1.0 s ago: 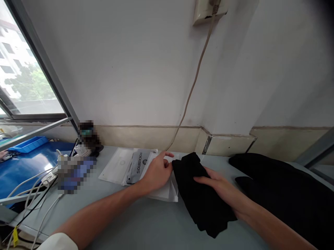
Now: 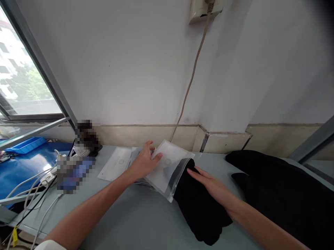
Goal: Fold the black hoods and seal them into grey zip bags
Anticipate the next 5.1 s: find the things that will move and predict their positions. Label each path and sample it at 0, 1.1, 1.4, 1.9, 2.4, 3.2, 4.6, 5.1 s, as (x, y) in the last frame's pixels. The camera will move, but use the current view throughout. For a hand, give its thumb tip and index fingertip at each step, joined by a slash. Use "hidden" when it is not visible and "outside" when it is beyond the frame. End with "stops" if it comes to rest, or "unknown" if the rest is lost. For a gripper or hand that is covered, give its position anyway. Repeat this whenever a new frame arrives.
folded black hood: (199, 203) (185, 185) (189, 195) (179, 167) (185, 171) (188, 172) (190, 191) (190, 189)
grey Rockbros zip bag: (167, 169) (159, 168) (163, 184) (161, 168) (169, 176) (172, 179) (178, 192) (180, 190)
left hand: (162, 154)/(155, 142) (165, 165)/(161, 157) (168, 174)/(167, 167) (161, 158)/(157, 157) (169, 164)/(165, 161) (165, 160)/(169, 165) (168, 163)/(176, 176) (166, 163)/(177, 173)
right hand: (185, 168)/(181, 165) (183, 179)/(175, 169) (184, 186)/(175, 174) (189, 166)/(188, 162) (189, 167)/(189, 161) (188, 170)/(187, 167) unknown

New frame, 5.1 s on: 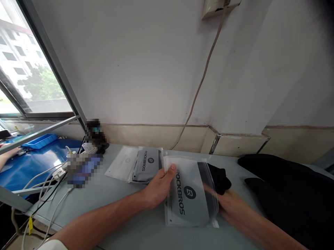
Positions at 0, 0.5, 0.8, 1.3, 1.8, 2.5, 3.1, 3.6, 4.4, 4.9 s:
folded black hood: (201, 191) (199, 194) (201, 204) (201, 197) (200, 200) (197, 195) (189, 183) (187, 180) (190, 189) (191, 198)
grey Rockbros zip bag: (190, 192) (194, 194) (199, 205) (200, 196) (199, 199) (196, 195) (187, 183) (184, 181) (190, 189) (193, 198)
left hand: (175, 163)/(186, 174) (180, 167)/(189, 175) (200, 189)/(200, 186) (200, 192)/(198, 182) (186, 171)/(194, 184) (198, 191)/(193, 182) (185, 174)/(178, 164) (182, 170)/(172, 159) (178, 166)/(172, 162) (186, 177)/(185, 171)

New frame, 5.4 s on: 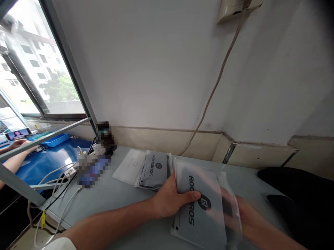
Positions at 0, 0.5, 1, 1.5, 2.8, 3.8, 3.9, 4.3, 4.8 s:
folded black hood: (201, 204) (199, 201) (185, 181) (198, 198) (197, 202) (202, 224) (202, 227) (198, 227) (202, 227)
grey Rockbros zip bag: (204, 204) (201, 201) (186, 180) (198, 195) (197, 200) (202, 222) (201, 225) stops
left hand: (201, 193)/(193, 179) (200, 191)/(194, 180) (179, 164)/(177, 163) (182, 185)/(187, 179) (180, 175)/(184, 176) (190, 203)/(192, 202) (193, 212)/(192, 206) (193, 211)/(187, 211) (195, 212)/(185, 212)
right hand: (207, 206)/(192, 188) (208, 205)/(196, 180) (208, 187)/(202, 179) (219, 184)/(212, 180) (216, 179)/(218, 191) (204, 190)/(210, 204) (202, 193)/(208, 207) (199, 195)/(207, 209) (197, 199)/(202, 209)

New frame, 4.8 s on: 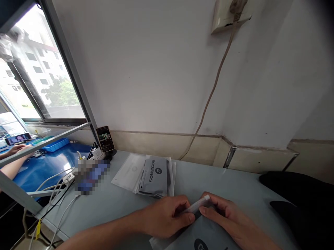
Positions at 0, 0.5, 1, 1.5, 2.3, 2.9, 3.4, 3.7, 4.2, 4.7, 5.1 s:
folded black hood: (202, 236) (181, 234) (184, 233) (214, 213) (188, 210) (190, 210) (190, 212) (184, 197) (157, 163) (152, 171) (154, 175)
grey Rockbros zip bag: (199, 234) (180, 233) (182, 232) (214, 210) (190, 210) (193, 209) (193, 212) (186, 198) (159, 163) (154, 171) (156, 175)
left hand: (196, 219)/(186, 220) (194, 205)/(188, 213) (195, 211)/(188, 218) (177, 182)/(170, 192) (174, 178)/(178, 182) (186, 192)/(187, 188) (180, 187)/(183, 196) (180, 183)/(180, 179) (155, 153)/(149, 151) (151, 161)/(144, 153) (160, 172)/(163, 162)
right hand: (197, 205)/(203, 216) (193, 207)/(202, 219) (193, 208)/(202, 222) (226, 176)/(228, 182) (199, 207)/(188, 209) (198, 212)/(197, 224) (198, 209)/(186, 211) (197, 203)/(195, 213) (202, 191)/(199, 204) (203, 189)/(198, 194) (200, 190)/(196, 193)

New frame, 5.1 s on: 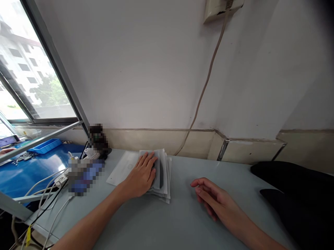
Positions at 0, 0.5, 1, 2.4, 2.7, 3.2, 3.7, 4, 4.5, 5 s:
left hand: (155, 169)/(159, 159) (161, 175)/(162, 158) (160, 175)/(161, 159) (152, 162)/(151, 152) (151, 163)/(148, 152) (153, 163)/(148, 151) (155, 164)/(150, 151) (161, 171)/(162, 159) stops
right hand: (195, 185)/(192, 188) (192, 187)/(190, 192) (191, 189)/(189, 194) (191, 191)/(189, 194) stops

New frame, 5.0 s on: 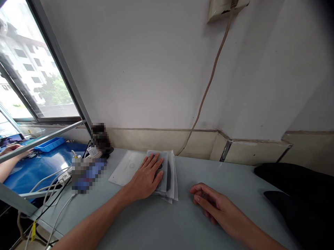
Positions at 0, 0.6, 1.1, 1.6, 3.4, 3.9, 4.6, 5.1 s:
black hood: (302, 187) (302, 187) (302, 187) (302, 187) hidden hidden (212, 211) (209, 217)
left hand: (164, 172)/(164, 159) (164, 173)/(165, 159) (164, 173)/(165, 159) (164, 173)/(165, 159) (163, 174)/(165, 160) (163, 174)/(164, 160) (179, 193)/(187, 178) (192, 224)/(196, 200)

